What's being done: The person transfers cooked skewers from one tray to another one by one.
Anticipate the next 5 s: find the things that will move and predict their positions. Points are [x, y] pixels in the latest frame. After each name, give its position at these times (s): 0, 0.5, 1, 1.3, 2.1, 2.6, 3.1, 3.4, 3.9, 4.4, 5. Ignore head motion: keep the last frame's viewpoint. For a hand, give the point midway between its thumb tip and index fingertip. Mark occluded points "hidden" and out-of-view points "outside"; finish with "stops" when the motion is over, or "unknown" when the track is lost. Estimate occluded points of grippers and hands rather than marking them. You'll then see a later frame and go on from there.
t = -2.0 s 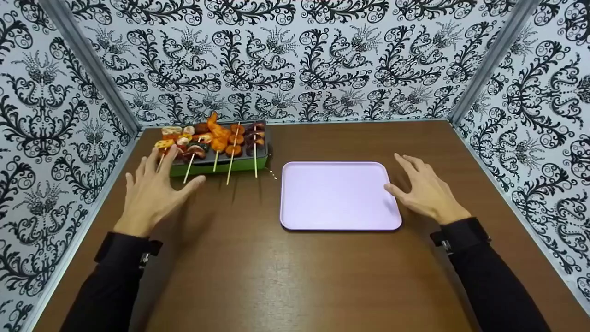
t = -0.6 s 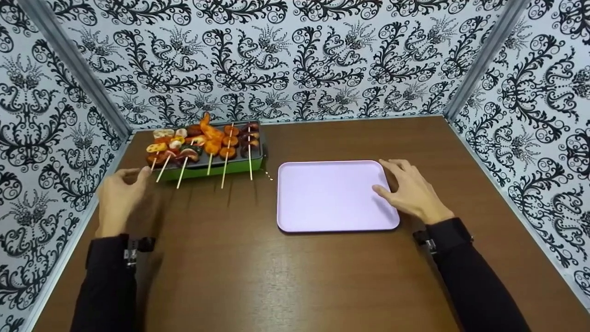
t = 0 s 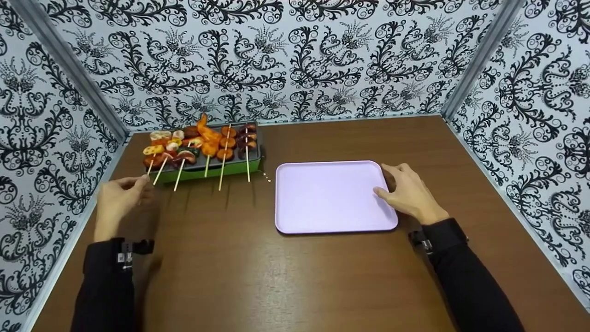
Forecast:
mixed vegetable slice skewer: [155, 148] [155, 148] [155, 148] [155, 148] [154, 146] [144, 139] [154, 131] [169, 129] [193, 130] [227, 134] [266, 145]
left hand: [147, 180] [152, 180] [154, 179] [155, 179] [154, 180] [148, 175] [157, 172] [169, 172] [191, 174] [222, 181] [261, 194]

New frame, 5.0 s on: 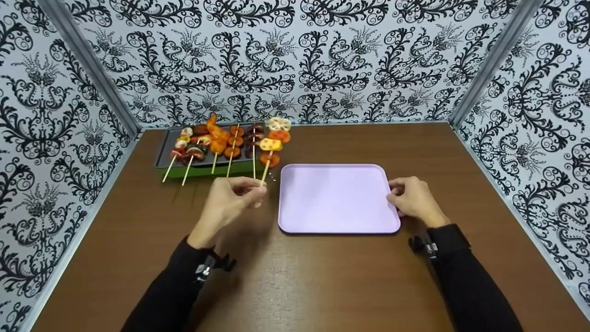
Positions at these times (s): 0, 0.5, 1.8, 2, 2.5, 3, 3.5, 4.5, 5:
mixed vegetable slice skewer: [273, 145] [305, 160] [353, 184] [357, 186] [368, 191] [372, 191] stops
left hand: [266, 192] [298, 205] [351, 225] [357, 226] [372, 231] [384, 233] [392, 236] [376, 229] [366, 211]

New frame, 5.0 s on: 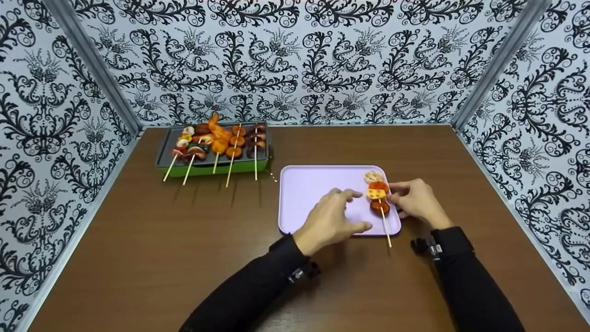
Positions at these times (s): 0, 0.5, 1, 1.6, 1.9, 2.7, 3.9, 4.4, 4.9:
left hand: [368, 214] [341, 191] [309, 170] [280, 155] [268, 154] [259, 159] [260, 165] [263, 163] [268, 165]

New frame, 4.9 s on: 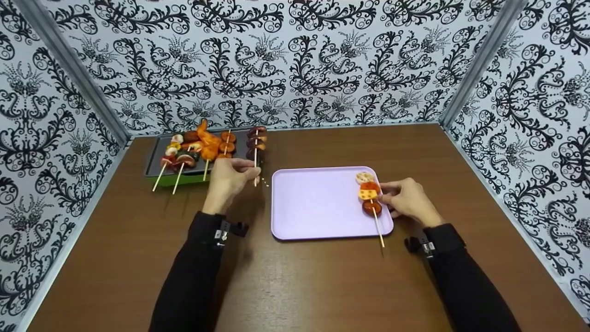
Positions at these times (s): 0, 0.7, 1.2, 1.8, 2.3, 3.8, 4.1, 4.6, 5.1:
dark curved sausage skewer: [256, 144] [273, 152] [292, 164] [312, 179] [330, 188] [350, 193] stops
left hand: [259, 170] [275, 183] [291, 198] [312, 215] [330, 222] [360, 229] [363, 231] [363, 232] [360, 228]

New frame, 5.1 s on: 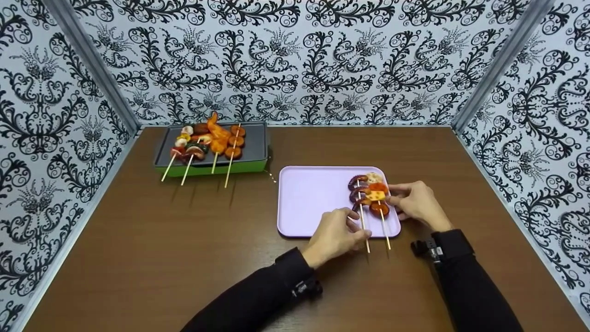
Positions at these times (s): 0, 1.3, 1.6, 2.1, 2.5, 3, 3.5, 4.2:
left hand: [367, 229] [337, 205] [323, 200] [302, 189] [287, 180] [267, 172] [251, 166] [232, 167]

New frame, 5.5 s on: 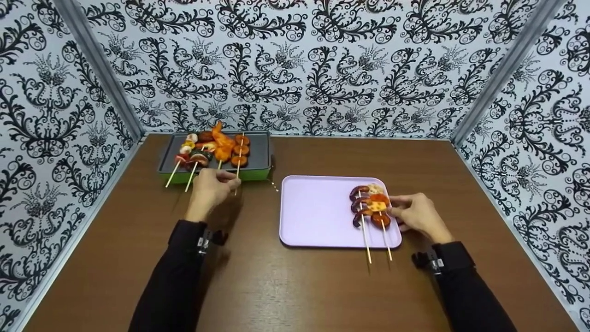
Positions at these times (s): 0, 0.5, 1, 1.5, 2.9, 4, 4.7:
skewer of three orange rounds: [241, 150] [241, 151] [243, 151] [245, 149] [283, 158] [314, 181] [332, 196]
left hand: [240, 182] [243, 182] [244, 181] [247, 179] [283, 198] [314, 223] [331, 239]

